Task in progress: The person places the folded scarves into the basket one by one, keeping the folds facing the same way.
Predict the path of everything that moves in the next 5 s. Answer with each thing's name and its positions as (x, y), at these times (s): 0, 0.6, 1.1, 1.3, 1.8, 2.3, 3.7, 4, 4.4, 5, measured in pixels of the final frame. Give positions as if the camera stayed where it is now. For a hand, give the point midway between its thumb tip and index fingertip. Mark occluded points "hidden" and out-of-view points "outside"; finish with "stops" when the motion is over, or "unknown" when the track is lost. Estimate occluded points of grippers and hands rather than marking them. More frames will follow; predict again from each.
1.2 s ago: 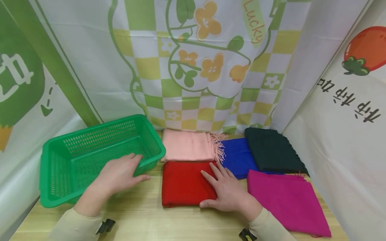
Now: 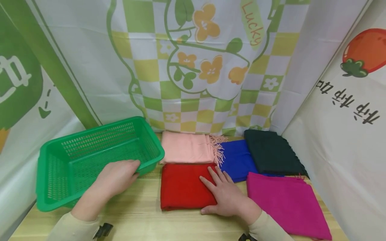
green plastic basket: (99, 162) (100, 161) (102, 160) (103, 160) (105, 158) (106, 157) (108, 156) stops
left hand: (132, 173) (133, 174) (132, 176) (132, 176) (131, 177) (130, 177) (143, 171) (146, 173) (141, 175) (139, 177)

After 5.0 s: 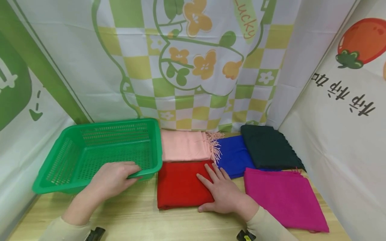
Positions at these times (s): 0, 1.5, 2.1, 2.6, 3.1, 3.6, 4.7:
left hand: (135, 177) (129, 180) (127, 182) (124, 185) (123, 189) (121, 192) (120, 195)

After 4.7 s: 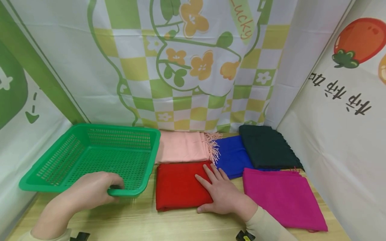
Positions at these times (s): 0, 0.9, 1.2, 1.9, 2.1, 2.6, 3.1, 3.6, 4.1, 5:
left hand: (118, 197) (133, 186) (140, 177) (155, 173) (162, 174) (179, 178) (196, 180) (206, 184) (211, 180) (221, 183)
right hand: (190, 189) (191, 190) (192, 190) (198, 182) unknown

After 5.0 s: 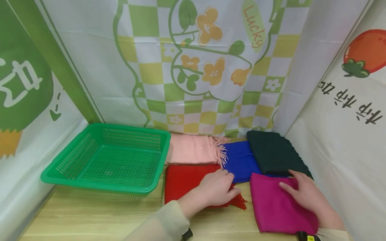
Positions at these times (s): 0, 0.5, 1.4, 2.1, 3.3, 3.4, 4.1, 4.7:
left hand: (229, 185) (235, 189) (241, 196) (248, 195) (253, 203) (253, 203) (256, 199) (255, 198)
right hand: (277, 175) (282, 178) (291, 180) (294, 192) (291, 198) (291, 198) (288, 193) (286, 192)

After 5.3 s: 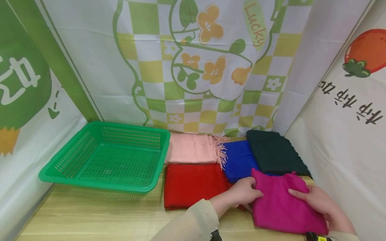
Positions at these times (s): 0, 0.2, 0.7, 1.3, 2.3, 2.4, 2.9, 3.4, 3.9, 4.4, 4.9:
folded magenta scarf: (285, 202) (284, 201) (283, 198) (278, 193) (254, 180) (252, 179) (241, 173) (234, 168) (225, 165) (212, 161) (201, 158)
left hand: (253, 192) (252, 191) (251, 185) (245, 177) (224, 164) (222, 162) (212, 156) (205, 152) (196, 149) (183, 143) (172, 142)
right hand: (283, 187) (283, 186) (282, 185) (277, 180) (260, 167) (258, 167) (248, 161) (243, 157) (236, 154) (224, 152) (214, 148)

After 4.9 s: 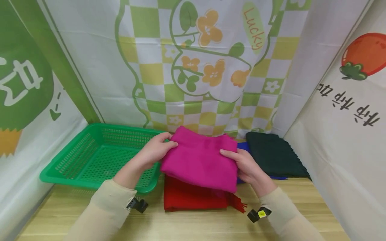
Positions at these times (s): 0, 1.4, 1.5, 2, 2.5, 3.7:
folded magenta scarf: (200, 159) (172, 154) (170, 154) (161, 152) (153, 149) (132, 150)
left hand: (172, 143) (146, 139) (144, 139) (137, 138) (129, 135) (110, 133)
right hand: (213, 149) (188, 142) (186, 142) (177, 142) (169, 138) (149, 138)

